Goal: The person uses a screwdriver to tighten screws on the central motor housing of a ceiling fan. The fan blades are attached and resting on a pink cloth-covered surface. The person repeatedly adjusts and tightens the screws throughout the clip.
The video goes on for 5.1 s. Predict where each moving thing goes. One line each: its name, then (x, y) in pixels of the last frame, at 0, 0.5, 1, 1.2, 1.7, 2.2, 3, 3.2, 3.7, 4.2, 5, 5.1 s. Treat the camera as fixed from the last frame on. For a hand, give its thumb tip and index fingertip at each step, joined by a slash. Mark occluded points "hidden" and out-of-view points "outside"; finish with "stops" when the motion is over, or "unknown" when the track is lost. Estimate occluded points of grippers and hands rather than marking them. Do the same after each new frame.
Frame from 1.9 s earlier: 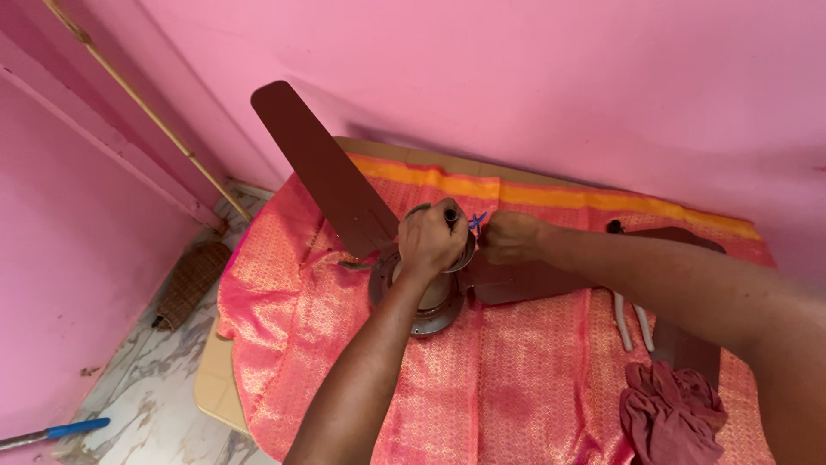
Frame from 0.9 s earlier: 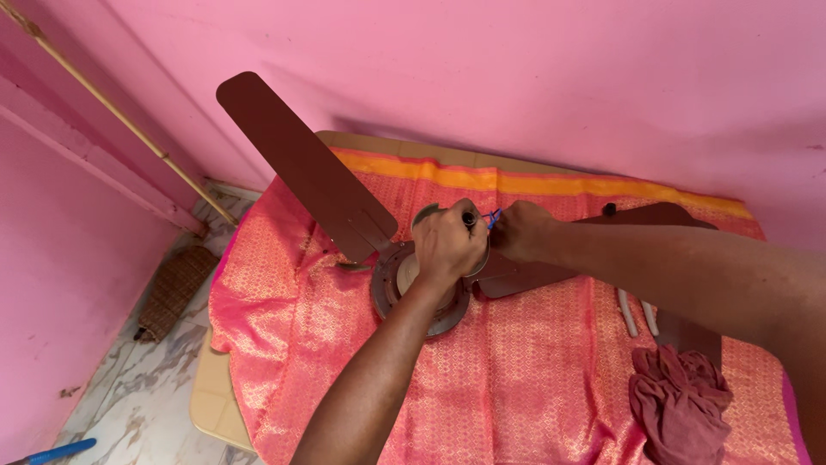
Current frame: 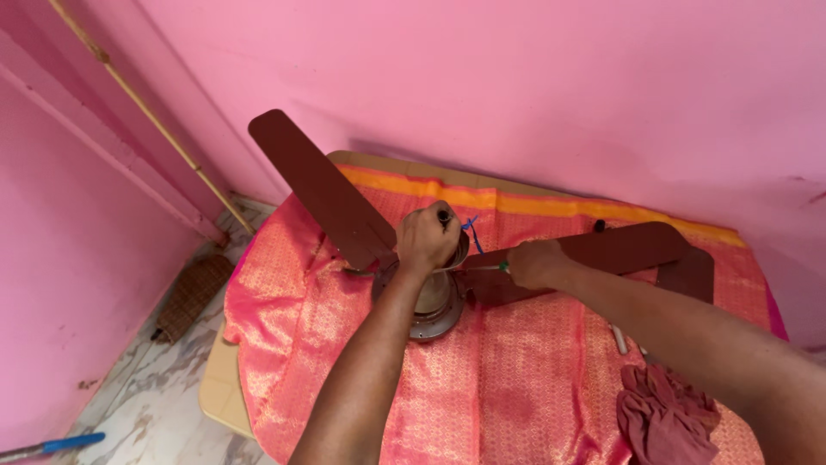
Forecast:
brown ceiling fan: (427, 287) (432, 289) (433, 289) (432, 289) (432, 287) (416, 279) (408, 269) (408, 270) (415, 275) (426, 287) stops
green-handled screwdriver: (501, 267) (495, 244) (481, 250) (482, 247) (476, 248) hidden hidden hidden (490, 262) (504, 261) (483, 248) (482, 247)
right hand: (516, 271)/(522, 264) (510, 242)/(515, 239) (497, 252)/(503, 247) (499, 249)/(503, 245) (496, 247)/(498, 245) (491, 244)/(496, 244) (495, 248)/(499, 249) (499, 261)/(502, 254) (490, 262)/(503, 272) (515, 264)/(522, 257) (497, 240)/(502, 237) (494, 240)/(501, 236)

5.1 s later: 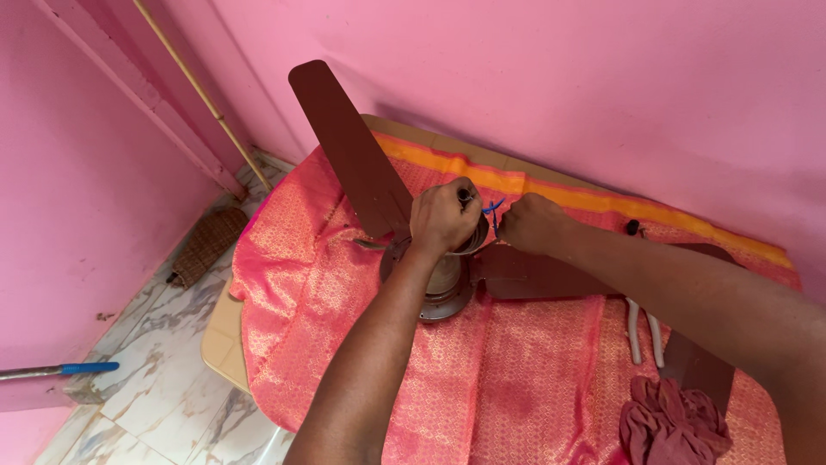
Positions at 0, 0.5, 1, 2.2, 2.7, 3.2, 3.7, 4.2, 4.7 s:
brown ceiling fan: (439, 271) (439, 271) (440, 272) (437, 271) (423, 259) (420, 253) (421, 249) (426, 255) (438, 270)
green-handled screwdriver: (498, 240) (498, 239) (500, 239) (499, 239) (503, 242) (509, 246) (516, 250) (519, 256) (525, 265)
left hand: (477, 197)/(471, 197) (479, 197)/(473, 196) (481, 196)/(475, 195) (485, 199)/(480, 199) (486, 202)/(482, 200) (493, 204)/(488, 205) (499, 204)/(494, 206) (496, 207)/(491, 207) (491, 205)/(487, 205)
right hand: (512, 235)/(520, 232) (513, 234)/(520, 231) (512, 235)/(521, 232) (514, 234)/(518, 232) (518, 235)/(524, 235) (521, 242)/(529, 243) (523, 250)/(526, 247) (519, 256)/(525, 258) (536, 273)/(543, 274)

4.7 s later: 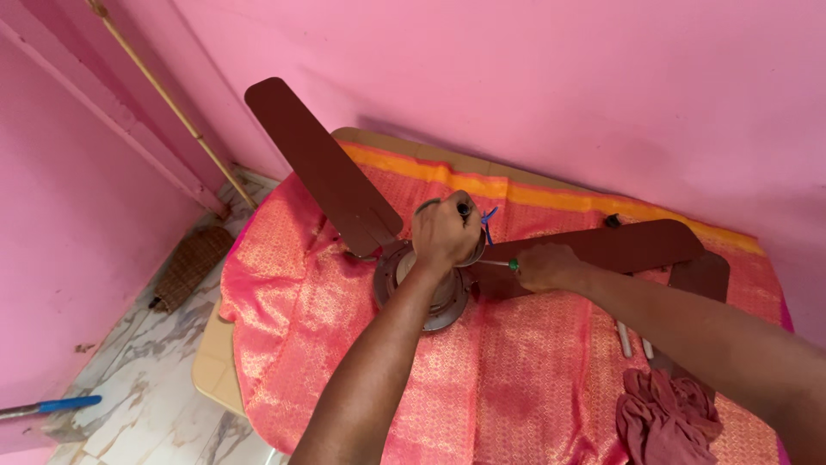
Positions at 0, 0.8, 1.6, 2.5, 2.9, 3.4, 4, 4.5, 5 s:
brown ceiling fan: (426, 276) (435, 280) (427, 278) (415, 262) (410, 261) (415, 265) (422, 277) (429, 282) (429, 282)
green-handled screwdriver: (511, 265) (490, 246) hidden hidden hidden (501, 255) (511, 262) (492, 249) (494, 253)
right hand: (522, 272)/(529, 272) (507, 244)/(512, 242) (500, 242)/(504, 240) (505, 246)/(507, 245) (503, 254)/(511, 251) (492, 248)/(506, 263) (523, 259)/(522, 248) (508, 248)/(511, 244) (506, 263)/(512, 248)

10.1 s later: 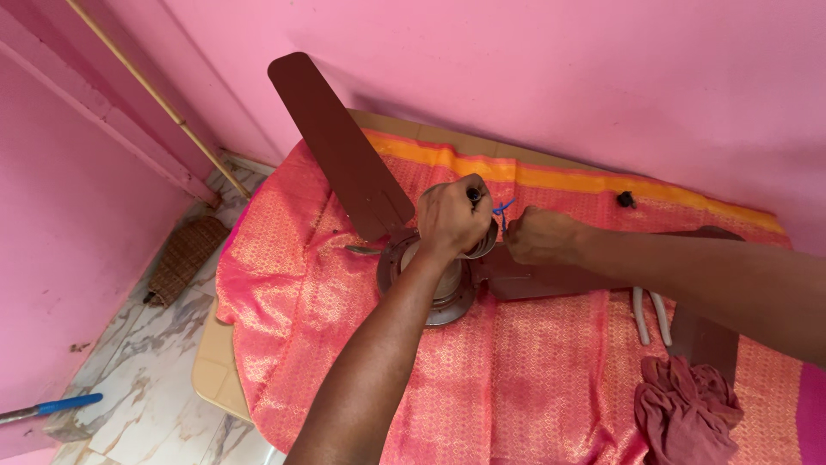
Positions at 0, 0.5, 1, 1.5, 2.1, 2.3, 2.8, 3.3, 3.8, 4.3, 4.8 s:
green-handled screwdriver: (506, 240) (507, 246) (509, 251) (510, 257) (519, 265) (521, 250) (529, 227) (527, 228) (515, 225) (514, 224) (523, 216)
left hand: (484, 195)/(481, 194) (489, 202)/(488, 202) (496, 208)/(493, 205) (494, 208)/(490, 207) (475, 203)/(466, 190) (473, 200)/(454, 177) (545, 224)/(534, 201) (525, 227)/(523, 208) (517, 223)/(513, 211) (514, 220)/(511, 211) (520, 225)/(518, 216)
right hand: (528, 245)/(527, 235) (527, 254)/(530, 247) (519, 253)/(520, 249) (511, 263)/(530, 258) (529, 273)/(525, 255) (523, 258)/(526, 239) (509, 236)/(512, 214) (507, 235)/(511, 218) (500, 231)/(504, 224) (501, 230)/(504, 226) (498, 246)/(500, 195)

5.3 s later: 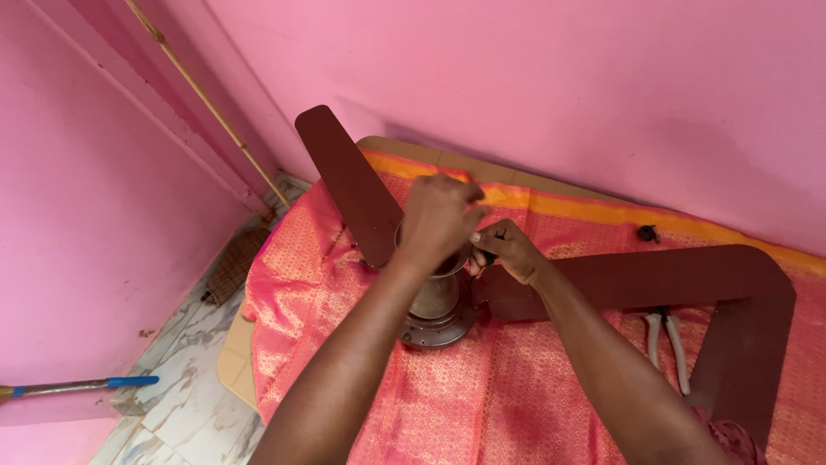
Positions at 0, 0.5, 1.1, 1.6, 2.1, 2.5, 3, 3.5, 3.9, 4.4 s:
green-handled screwdriver: (487, 260) (476, 250) (478, 237) (479, 238) (488, 242) (493, 254) (489, 239) (485, 227) (487, 229) (492, 241)
left hand: (482, 211)/(470, 207) (451, 198)/(452, 219) (459, 201)/(453, 216) (466, 204)/(458, 220) (466, 212)/(459, 225) (457, 208)/(451, 221) (462, 204)/(454, 218) (467, 203)/(462, 216) (467, 206)/(462, 220) (465, 208)/(458, 222)
right hand: (473, 237)/(484, 260) (477, 210)/(493, 247) (485, 205)/(486, 242) (495, 211)/(485, 244) (521, 216)/(496, 239) (495, 231)/(497, 253) (489, 216)/(495, 243) (483, 210)/(483, 230) (499, 211)/(489, 235) (496, 218)/(498, 243)

